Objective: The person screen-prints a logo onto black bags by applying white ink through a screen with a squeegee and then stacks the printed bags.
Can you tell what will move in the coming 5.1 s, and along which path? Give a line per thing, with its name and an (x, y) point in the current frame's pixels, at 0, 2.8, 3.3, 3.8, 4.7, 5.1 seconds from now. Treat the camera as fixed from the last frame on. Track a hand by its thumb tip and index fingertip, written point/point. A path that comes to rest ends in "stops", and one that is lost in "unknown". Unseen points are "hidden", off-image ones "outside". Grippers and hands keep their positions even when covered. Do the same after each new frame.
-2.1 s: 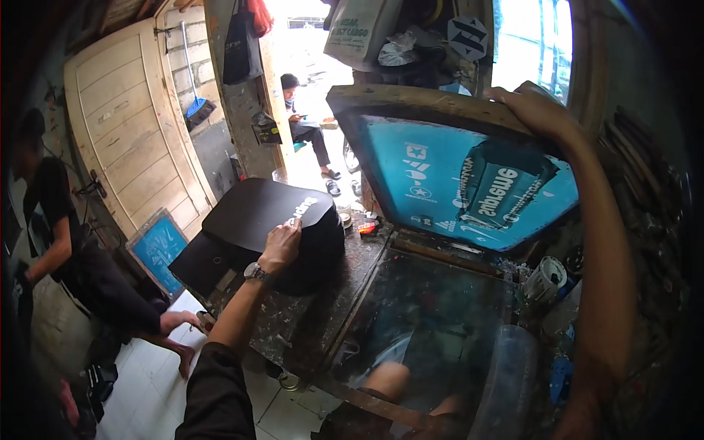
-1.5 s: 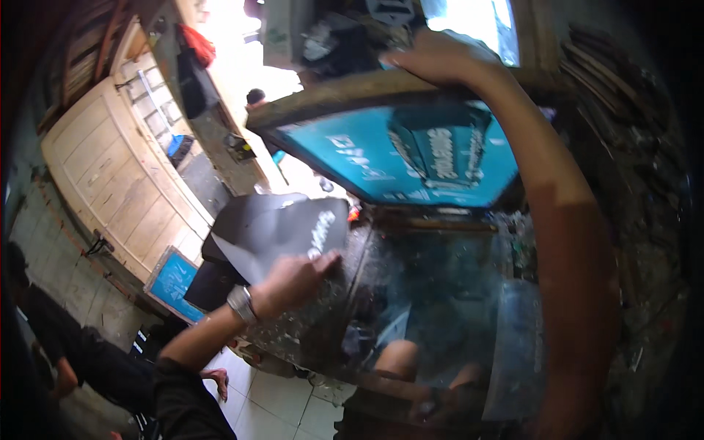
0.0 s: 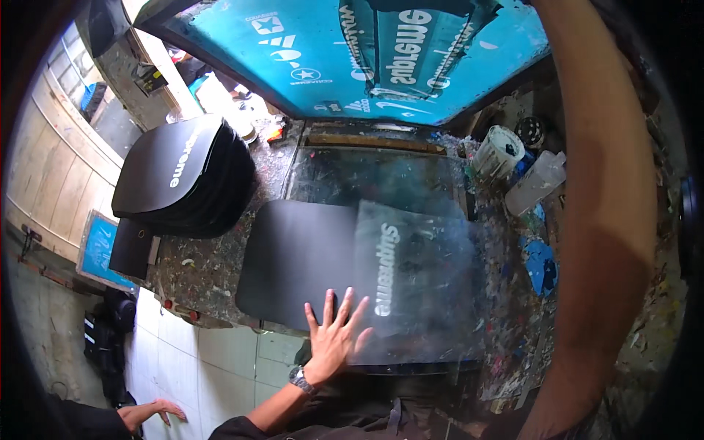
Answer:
wooden screen-printing frame with blue mesh: (363, 49) hidden hidden (368, 48) (350, 241) (355, 235)
small wooden squeegee: hidden hidden hidden hidden (365, 316) (381, 215)
clear plastic film with Supreme logo: (420, 284) (409, 288) (409, 288) (414, 290) (477, 282) (477, 282)
black bag panel with Supreme logo: (330, 269) (318, 278) (316, 277) (319, 272) stops
left hand: (367, 330)/(364, 299) (350, 331)/(329, 292) (348, 329)/(328, 291) (343, 332)/(341, 304) (315, 353)/(308, 334) (319, 355)/(311, 334)

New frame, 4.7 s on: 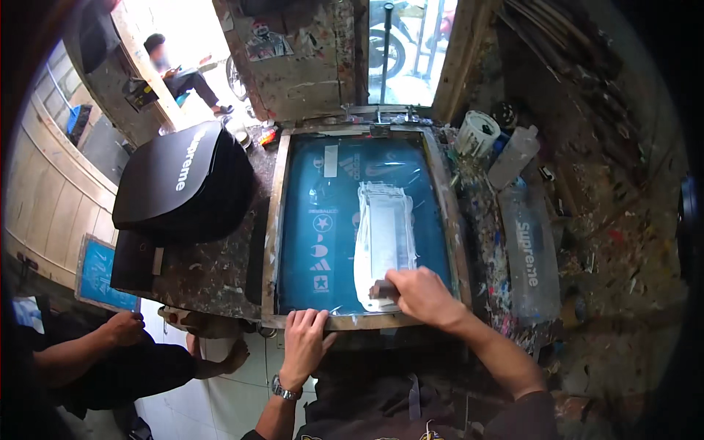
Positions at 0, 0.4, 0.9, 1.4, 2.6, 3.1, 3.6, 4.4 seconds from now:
wooden screen-printing frame with blue mesh: (361, 223) (363, 219) (363, 218) (364, 228) (337, 176) hidden hidden (351, 42)
small wooden squeegee: (383, 290) (386, 198) (379, 183) (386, 250) (396, 153) hidden hidden hidden
black bag panel with Supreme logo: (327, 264) (327, 264) (327, 264) (327, 264) (327, 264) (334, 260) (351, 224) (146, 171)
left hand: (336, 335)/(329, 316) (341, 337)/(332, 316) (337, 349)/(333, 321) (333, 351)/(332, 321) (395, 318)/(386, 287) (300, 297)/(259, 281) (327, 245)/(304, 217) (95, 173)/(99, 161)
right hand: (398, 293)/(393, 285) (392, 204)/(388, 200) (390, 183)/(382, 176) (403, 254)/(388, 238) (382, 158)/(431, 145) unknown

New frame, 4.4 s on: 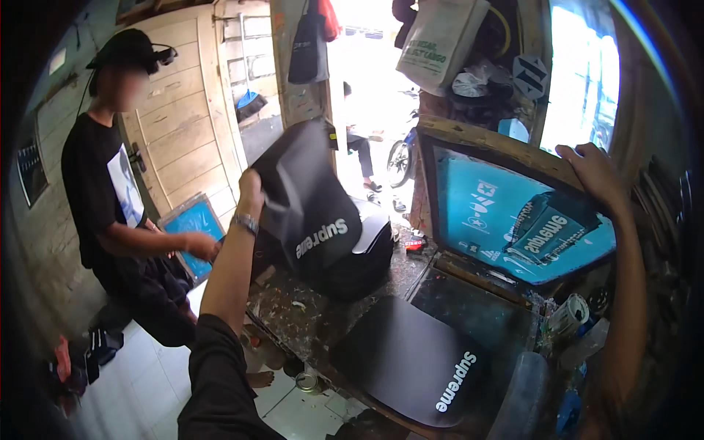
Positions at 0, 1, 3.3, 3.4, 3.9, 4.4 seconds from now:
wooden screen-printing frame with blue mesh: (515, 209) (522, 213) hidden hidden hidden (526, 232)
clear plastic film with Supreme logo: (523, 396) (524, 405) (469, 401) (469, 401) (469, 401) (475, 403)
black bag panel with Supreme logo: (308, 203) (339, 223) hidden hidden hidden hidden
black bag panel with Supreme logo: (409, 361) (409, 361) (423, 353) (421, 355) (417, 358) (414, 361)
left hand: (262, 168)/(270, 161) outside (404, 417)/(413, 389) (405, 417)/(414, 391) unknown

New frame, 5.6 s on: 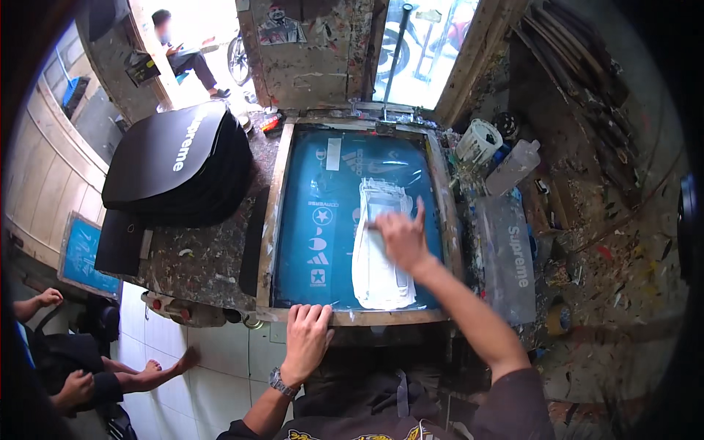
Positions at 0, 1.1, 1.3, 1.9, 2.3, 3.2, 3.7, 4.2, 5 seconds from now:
wooden screen-printing frame with blue mesh: (355, 217) (362, 215) (359, 215) (362, 213) (361, 219) (374, 216) (394, 79) (393, 58) (381, 35)
small wooden squeegee: (377, 225) (401, 216) (398, 257) (379, 192) (379, 262) (383, 292) hidden hidden outside
black bag panel with Supreme logo: (336, 244) (336, 244) (336, 244) (336, 244) (336, 244) (336, 244) (336, 244) (333, 250) (295, 181)
left hand: (330, 332)/(330, 310) (331, 339)/(333, 313) (330, 339)/(331, 314) (330, 338)/(332, 312) (326, 338)/(328, 313) (325, 324)/(320, 300) (465, 340)/(467, 302) (262, 292)/(233, 276) (201, 88)/(220, 71)
right hand: (377, 228)/(378, 225) (407, 219)/(413, 202) (405, 264)/(410, 245) (393, 194)/(387, 183) (397, 262)/(385, 251) (377, 310)/(393, 292) (417, 1)/(434, 18) outside outside

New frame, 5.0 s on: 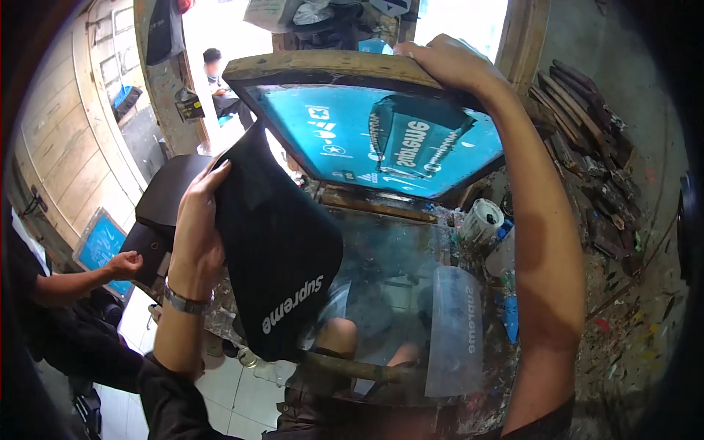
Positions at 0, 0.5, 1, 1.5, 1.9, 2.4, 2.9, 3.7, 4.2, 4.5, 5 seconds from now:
wooden screen-printing frame with blue mesh: (374, 123) (390, 120) (387, 115) (379, 118) (361, 124) (370, 126) (361, 127) (388, 136) (384, 138) (377, 133) (384, 131)
clear plastic film with Supreme logo: (455, 330) (455, 330) (455, 330) (455, 330) (455, 330) (455, 330) (455, 330) (455, 330) (455, 330) (442, 326) (398, 332)
black bag panel with Supreme logo: (273, 247) (223, 189) (208, 220) (180, 223) (180, 223) (180, 223) (180, 223) hidden hidden hidden hidden
black bag panel with Supreme logo: hidden (269, 284) (269, 282) (262, 279) (248, 274) (234, 271) (230, 318) (346, 339) (331, 312) (331, 312) (323, 303)
left hand: (222, 163)/(239, 149) (162, 138)/(175, 133) (162, 212)/(166, 203) (243, 302)/(219, 292) (238, 302)/(202, 293) (232, 302)/(213, 292) (179, 325)/(175, 310) (344, 384)/(337, 356) (360, 361)/(370, 333) (422, 408)/(436, 379) (338, 361)/(333, 332)
right hand: (391, 44)/(425, 69) (422, 42)/(446, 54) (433, 45)/(446, 59) (421, 41)/(430, 55) (401, 44)/(426, 67) (393, 45)/(424, 71) (393, 37)/(420, 53) (390, 41)/(390, 45) (395, 41)/(394, 46) (393, 38)/(400, 37) (397, 31)/(405, 35)

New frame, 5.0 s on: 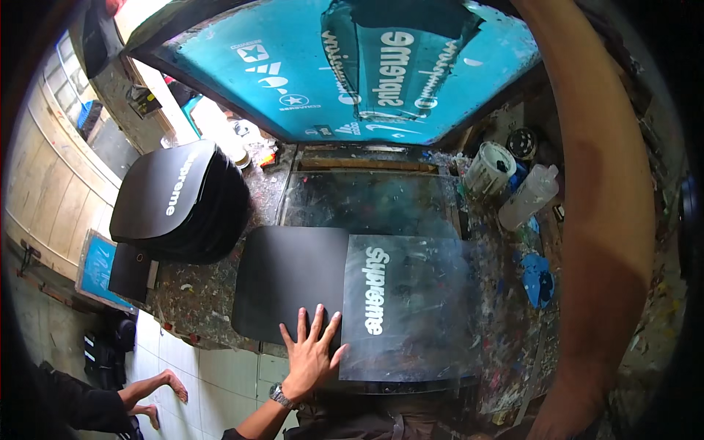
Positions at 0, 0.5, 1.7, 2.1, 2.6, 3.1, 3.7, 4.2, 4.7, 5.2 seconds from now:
wooden screen-printing frame with blue mesh: (352, 71) (344, 72) (348, 75) (346, 74) (349, 73) (348, 72) (337, 70) (377, 246) (368, 262) (352, 256)
small wooden squeegee: hidden hidden hidden hidden hidden hidden outside (370, 293) (375, 335) (374, 229)
clear plastic film with Supreme logo: (409, 308) (409, 308) (409, 308) (409, 308) (409, 308) (409, 308) (466, 291) (528, 313) stops
right hand: outside outside outside outside outside outside outside (348, 297)/(393, 278) (380, 339)/(376, 327) (386, 233)/(381, 226)

